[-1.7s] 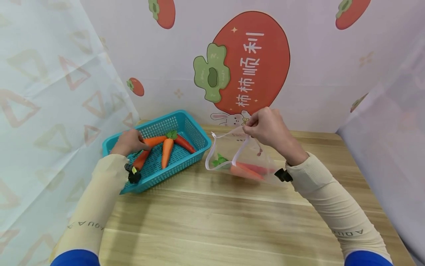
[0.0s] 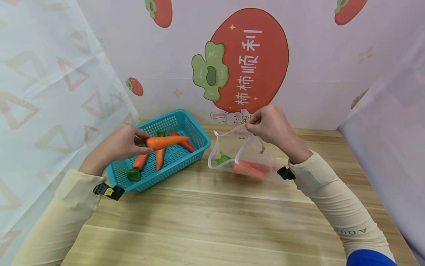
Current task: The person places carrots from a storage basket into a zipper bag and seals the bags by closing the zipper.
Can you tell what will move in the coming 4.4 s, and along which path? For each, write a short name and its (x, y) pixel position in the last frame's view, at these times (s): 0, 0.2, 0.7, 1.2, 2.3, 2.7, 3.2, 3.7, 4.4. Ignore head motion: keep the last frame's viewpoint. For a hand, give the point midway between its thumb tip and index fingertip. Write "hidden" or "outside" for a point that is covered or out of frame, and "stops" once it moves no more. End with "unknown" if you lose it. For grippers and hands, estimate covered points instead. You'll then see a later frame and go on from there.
orange toy carrot with green leaves: (165, 141) (169, 142) (189, 144) (205, 145) (227, 154) (234, 157) (247, 162) (260, 166) (260, 166)
left hand: (151, 146) (156, 147) (175, 149) (193, 149) (214, 156) (222, 158) (232, 155) (216, 147) (167, 145)

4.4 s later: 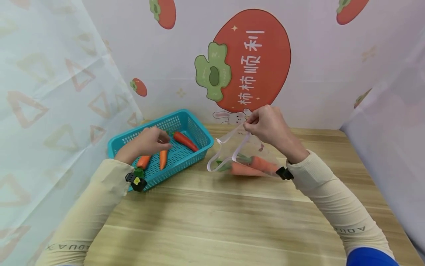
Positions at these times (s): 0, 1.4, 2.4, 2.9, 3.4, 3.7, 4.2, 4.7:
orange toy carrot with green leaves: (144, 160) (147, 155) (148, 154) (147, 151) (146, 147) (145, 145) (154, 141) (171, 141)
left hand: (171, 145) (138, 163) (140, 166) (138, 161) (137, 153) (136, 149) (143, 145) (158, 146)

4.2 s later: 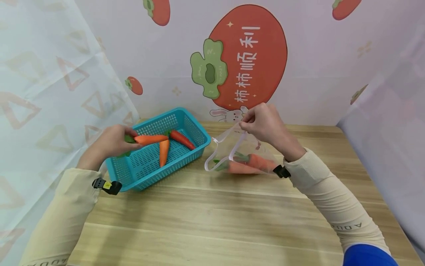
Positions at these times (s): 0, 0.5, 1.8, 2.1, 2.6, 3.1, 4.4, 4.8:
orange toy carrot with green leaves: (149, 140) (166, 140) (200, 143) (204, 142) (209, 142) (215, 144) (231, 148) (233, 147)
left hand: (139, 144) (154, 145) (185, 147) (191, 147) (197, 146) (203, 147) (221, 149) (225, 148)

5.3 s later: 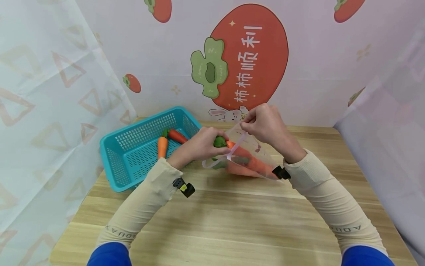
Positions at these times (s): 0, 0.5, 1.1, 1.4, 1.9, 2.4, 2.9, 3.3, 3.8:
orange toy carrot with green leaves: (239, 151) (245, 152) (253, 149) stops
left hand: (230, 148) (236, 143) (214, 134) (196, 132) (172, 140) (160, 146) (158, 156) (161, 158) (157, 152)

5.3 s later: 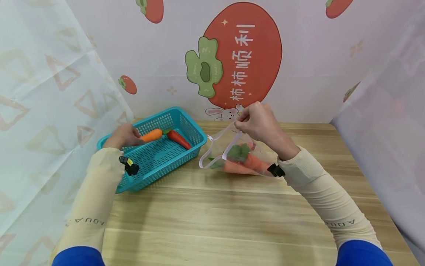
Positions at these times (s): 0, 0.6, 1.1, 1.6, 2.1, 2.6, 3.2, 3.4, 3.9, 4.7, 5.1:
light orange toy carrot with green leaves: (150, 137) (153, 134) (154, 135) (164, 139) (173, 142) (182, 144) (192, 144) (195, 146) (201, 150) (209, 154) (214, 157)
left hand: (141, 143) (142, 139) (143, 141) (153, 145) (162, 148) (172, 149) (182, 149) (185, 149) (192, 149) (202, 153) (207, 157)

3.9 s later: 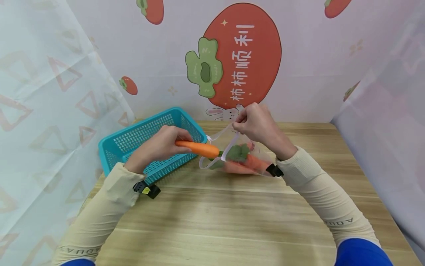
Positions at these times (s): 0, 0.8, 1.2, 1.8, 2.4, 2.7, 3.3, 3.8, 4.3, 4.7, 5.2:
light orange toy carrot with green leaves: (201, 149) (209, 153) (214, 157) (215, 158) (227, 160) (238, 166) stops
left hand: (193, 149) (203, 153) (208, 156) (199, 155) (209, 157) (218, 157) (197, 140) (178, 127) (170, 123) (171, 127) (172, 135)

